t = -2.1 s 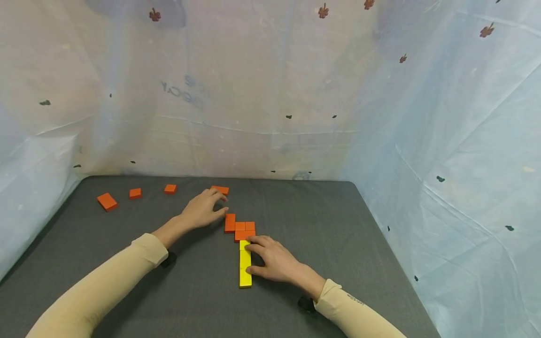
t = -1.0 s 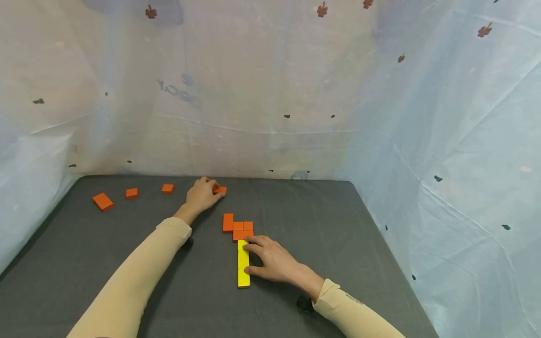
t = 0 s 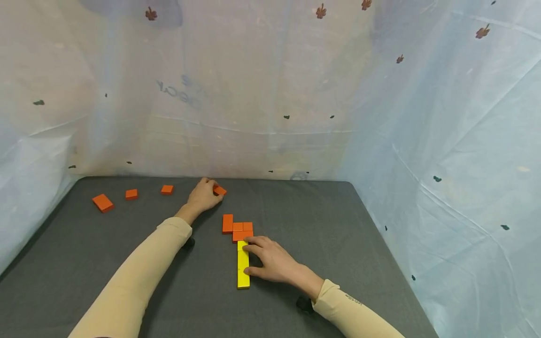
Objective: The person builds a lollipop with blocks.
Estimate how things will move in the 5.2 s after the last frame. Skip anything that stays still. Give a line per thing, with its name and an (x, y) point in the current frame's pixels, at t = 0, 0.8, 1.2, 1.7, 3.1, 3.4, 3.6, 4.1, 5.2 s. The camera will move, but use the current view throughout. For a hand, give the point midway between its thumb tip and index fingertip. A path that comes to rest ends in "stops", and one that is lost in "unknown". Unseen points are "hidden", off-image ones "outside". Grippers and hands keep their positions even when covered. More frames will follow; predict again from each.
orange rectangular block: (218, 190) (242, 199) (256, 208) (258, 216) (257, 222) stops
left hand: (216, 191) (240, 202) (254, 211) (256, 218) (256, 220) (256, 221) (256, 221) (255, 218) (174, 185)

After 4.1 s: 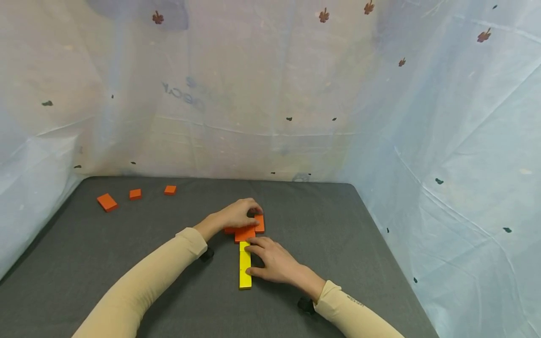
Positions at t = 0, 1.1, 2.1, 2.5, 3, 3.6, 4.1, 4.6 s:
small orange square block: (171, 190) (171, 190) (171, 191) (172, 192) (181, 193) (212, 197) (234, 208) (240, 216)
left hand: (257, 218) (177, 186) (166, 192) (168, 192) (177, 194) (207, 200) (230, 212) (236, 218)

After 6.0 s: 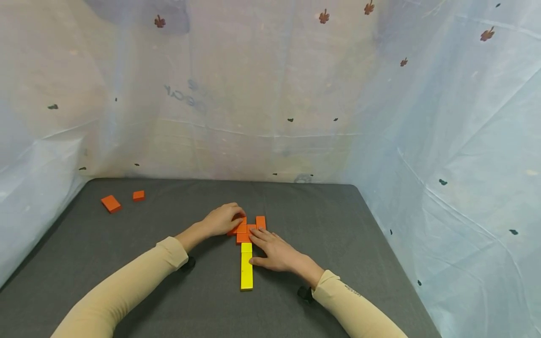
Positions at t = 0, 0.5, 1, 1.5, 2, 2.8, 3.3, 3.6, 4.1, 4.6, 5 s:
small orange square block: (139, 195) (139, 195) (139, 195) (139, 195) (138, 194) (143, 195) (170, 189) (188, 189) (221, 196) (244, 207) (251, 216)
left hand: (240, 221) (238, 219) (203, 199) (156, 192) (138, 194) (139, 194) (166, 190) (185, 191) (219, 199) (242, 209) (250, 216)

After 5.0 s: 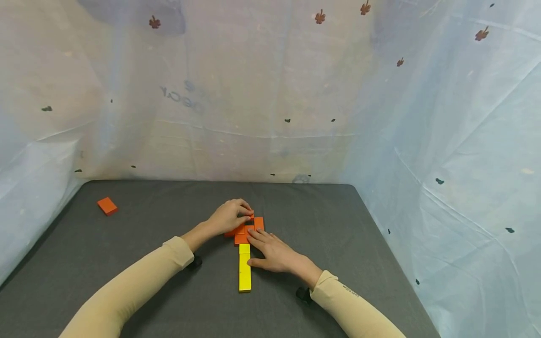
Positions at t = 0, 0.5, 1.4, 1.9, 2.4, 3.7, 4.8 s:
left hand: (247, 217) (248, 221) (247, 222) (241, 216) (202, 198) (111, 200) (105, 209)

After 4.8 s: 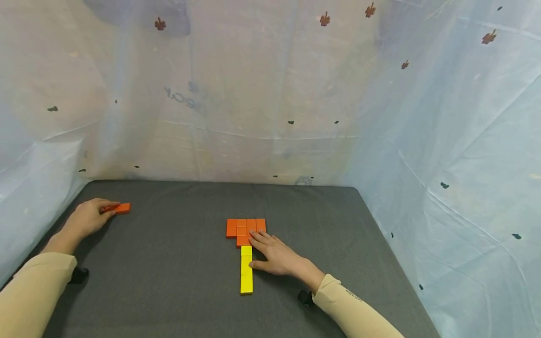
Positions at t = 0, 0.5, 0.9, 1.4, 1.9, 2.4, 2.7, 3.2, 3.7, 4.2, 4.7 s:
orange rectangular block: (119, 207) (126, 208) (144, 203) (171, 200) (200, 199) (223, 202) (234, 204) (244, 211) (245, 214) stops
left hand: (109, 209) (117, 208) (136, 203) (166, 201) (195, 201) (218, 202) (230, 204) (239, 211) (241, 214) stops

